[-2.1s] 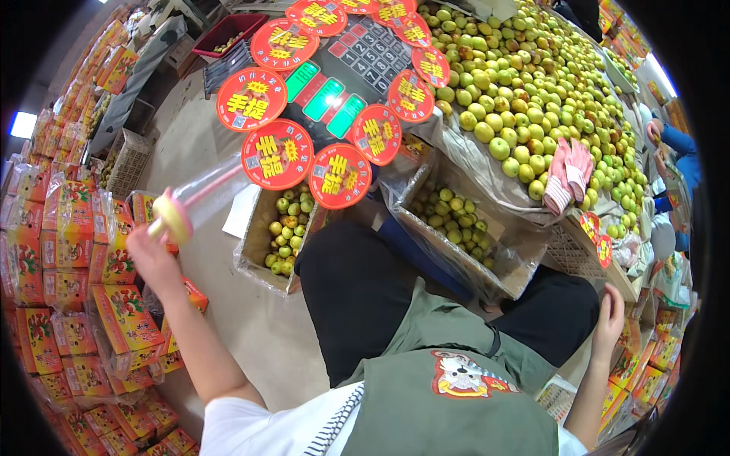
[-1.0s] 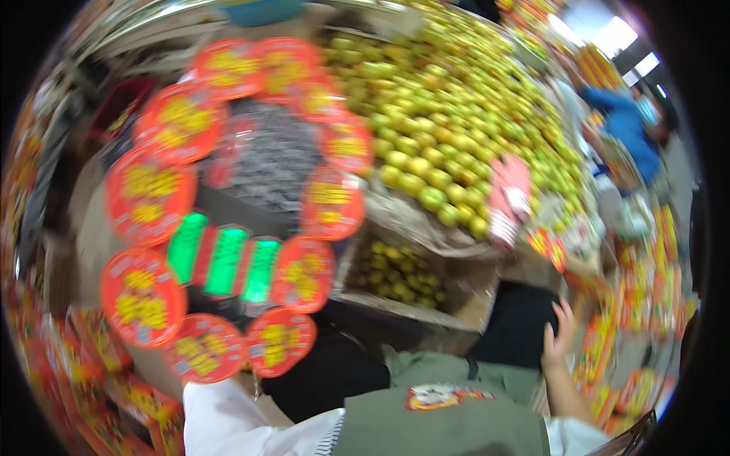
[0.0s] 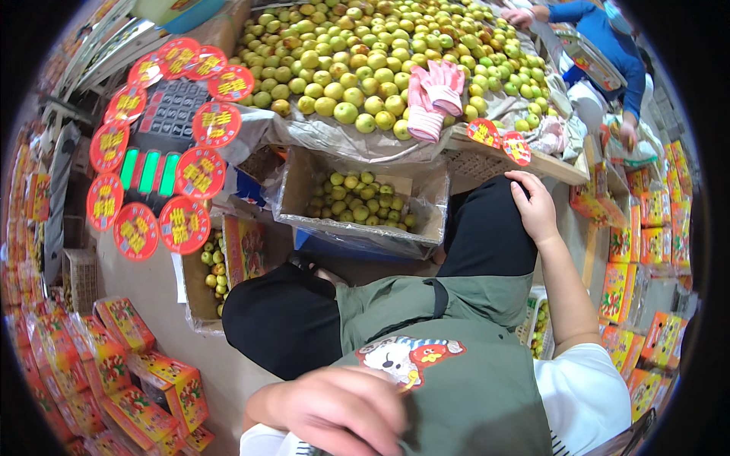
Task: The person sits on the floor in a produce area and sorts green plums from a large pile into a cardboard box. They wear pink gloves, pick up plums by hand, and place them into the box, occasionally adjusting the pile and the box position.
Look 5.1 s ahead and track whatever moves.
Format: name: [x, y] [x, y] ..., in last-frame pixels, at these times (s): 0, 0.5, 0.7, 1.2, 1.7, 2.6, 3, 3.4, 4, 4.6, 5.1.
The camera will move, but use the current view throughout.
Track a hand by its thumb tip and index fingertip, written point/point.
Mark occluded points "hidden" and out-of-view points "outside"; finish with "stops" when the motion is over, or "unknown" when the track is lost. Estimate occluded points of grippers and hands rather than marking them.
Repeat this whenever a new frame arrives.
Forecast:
pink glove with striped cuff: [423, 107] [423, 107] [423, 107] [423, 107] [423, 107] [423, 107] [400, 163] [381, 217] [390, 214] [391, 201] [394, 211]
left hand: outside/[373, 450] outside outside unknown
right hand: [513, 185]/[510, 177] [525, 178]/[518, 171] [529, 181]/[522, 174] [530, 180]/[523, 174] [529, 177]/[522, 173] [445, 98]/[449, 87] [418, 192]/[430, 180] [394, 237]/[386, 230] [402, 214]/[371, 198] [424, 175]/[383, 181] [405, 186]/[366, 204]

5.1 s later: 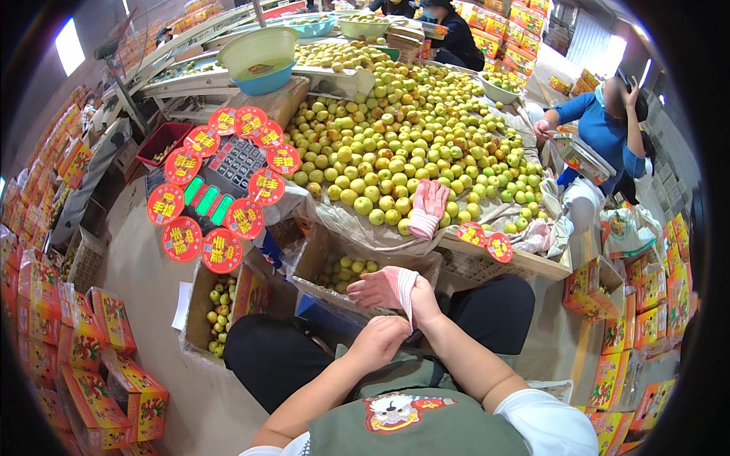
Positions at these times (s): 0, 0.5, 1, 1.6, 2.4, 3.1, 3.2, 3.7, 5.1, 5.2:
pink glove with striped cuff: [386, 290] [376, 299] [380, 308] [396, 294] hidden hidden hidden hidden hidden hidden
pink glove with striped cuff: [428, 209] [428, 209] [428, 209] [428, 209] [428, 209] [431, 200] [430, 200] [356, 297] [326, 281] [319, 281]
left hand: [405, 337]/[408, 332] [412, 343]/[413, 340] [422, 363]/[422, 360] [411, 342]/[407, 339] [397, 296]/[392, 289] [399, 324]/[397, 318] [396, 321]/[395, 313] [368, 306]/[378, 300] [345, 264]/[310, 240] [320, 254]/[302, 247]
right hand: [398, 270]/[364, 281] [384, 275]/[356, 274] [380, 279]/[360, 272] [375, 247]/[385, 227] [419, 237]/[374, 237] [417, 228]/[428, 213] [416, 227]/[425, 216] [362, 313]/[365, 304] [336, 335]/[334, 325] [329, 335]/[327, 325]

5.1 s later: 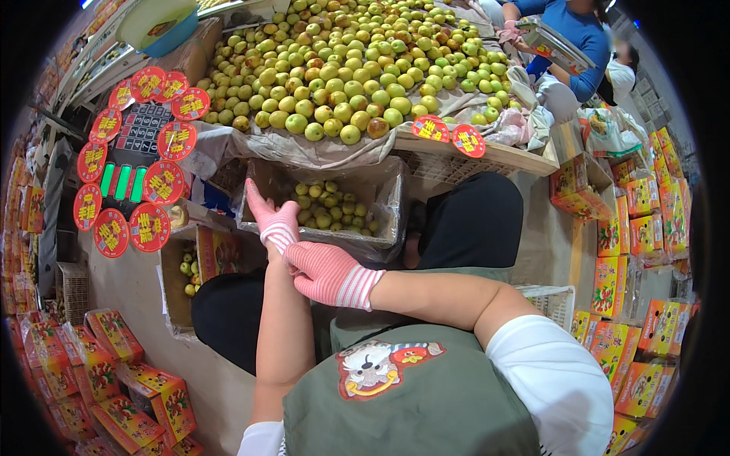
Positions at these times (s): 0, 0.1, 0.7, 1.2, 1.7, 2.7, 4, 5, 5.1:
pink glove with striped cuff: [273, 219] [265, 221] [250, 219] hidden hidden hidden hidden hidden hidden
pair of blemished yellow-green plums: hidden hidden hidden hidden hidden [271, 158] [264, 160] [248, 164] [252, 161]
left hand: [293, 194]/[251, 179] [261, 191]/[245, 188] [199, 221]/[211, 176] [287, 177]/[266, 150] [291, 158]/[273, 137] [252, 142]/[274, 140] [252, 140]/[264, 142] [241, 152]/[254, 152] [244, 149]/[256, 149]
right hand: [296, 277]/[292, 266] [289, 279]/[284, 268] [300, 271]/[303, 268] [357, 144]/[348, 142] [348, 120]/[327, 111] [412, 98]/[424, 80] [335, 109]/[323, 101] [317, 30]/[324, 35] [317, 38]/[320, 39]

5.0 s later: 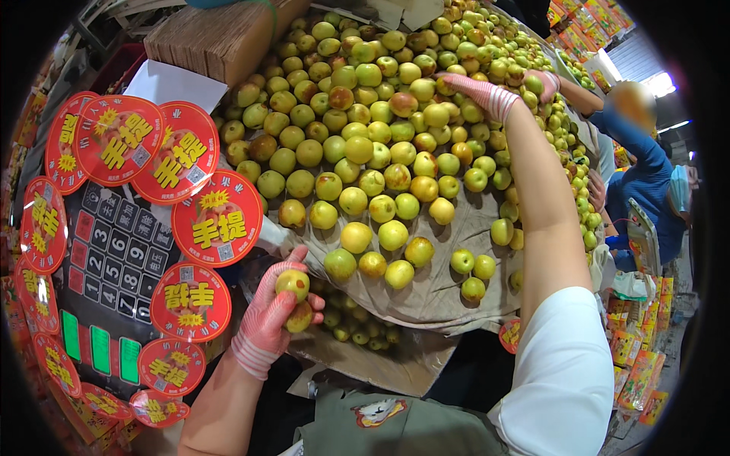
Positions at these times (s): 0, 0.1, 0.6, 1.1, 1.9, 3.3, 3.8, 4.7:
pair of blemished yellow-green plums: [294, 300] [300, 293] [310, 295] [306, 302] [310, 297] [317, 285] [314, 291] [309, 302]
left hand: [291, 291]/[302, 265] [295, 282]/[305, 257] [312, 280]/[322, 257] [310, 286]/[322, 267] [317, 277]/[323, 267] [316, 266]/[323, 250] [315, 270]/[323, 261] [306, 282]/[319, 267]
right hand: [445, 80]/[440, 81] [444, 95]/[436, 87] [425, 231]/[404, 193] [529, 161]/[536, 155] [519, 238]/[529, 208] [404, 199]/[406, 164] [346, 147]/[332, 128] [371, 242]/[356, 212]

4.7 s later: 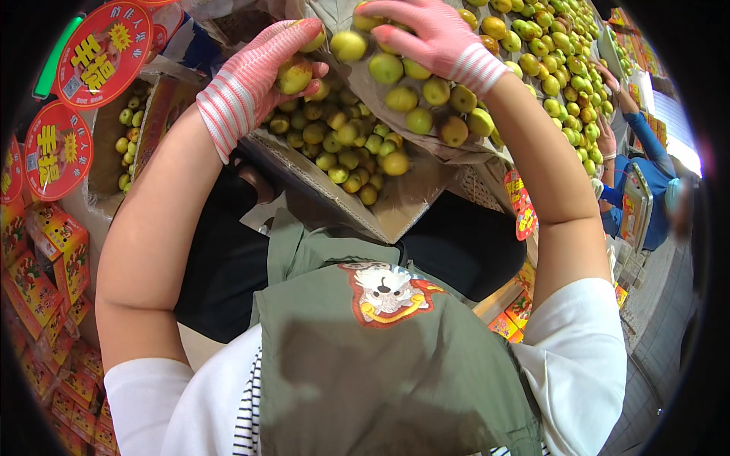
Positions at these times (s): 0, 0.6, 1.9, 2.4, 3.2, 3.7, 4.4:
plastic-lined cardboard box of plums: [348, 160] [348, 160] [348, 160] [348, 160] [348, 160] [348, 160] [328, 162]
pair of blemished yellow-green plums: [300, 59] [302, 89] [289, 91] [280, 92] [291, 115] hidden hidden
left hand: [310, 21]/[322, 30] [311, 49]/[320, 60] [301, 56]/[302, 61] [291, 55]/[297, 60] [317, 127]/[304, 119] [114, 123]/[104, 112] [271, 205]/[275, 201]
right hand: [389, 24]/[378, 0] [439, 6]/[436, 0] [481, 101]/[483, 64] [424, 88]/[419, 42] [374, 66]/[375, 35] [411, 87]/[414, 70] [320, 227]/[317, 213]

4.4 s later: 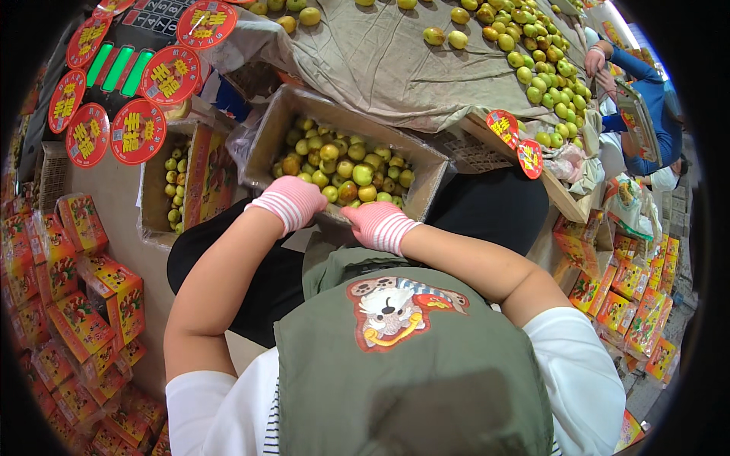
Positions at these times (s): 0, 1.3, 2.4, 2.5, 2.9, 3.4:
red and green plum: hidden hidden hidden hidden [328, 140] [275, 128]
left hand: [306, 211]/[309, 209] [287, 182]/[281, 173] [280, 172]/[277, 162] [283, 166]/[283, 157] [284, 126]/[285, 113] [245, 126]/[277, 111]
right hand: [353, 225]/[349, 216] [370, 168]/[364, 164] [359, 197]/[345, 187] [360, 198]/[343, 189] [321, 152]/[328, 133] [374, 179]/[360, 168]

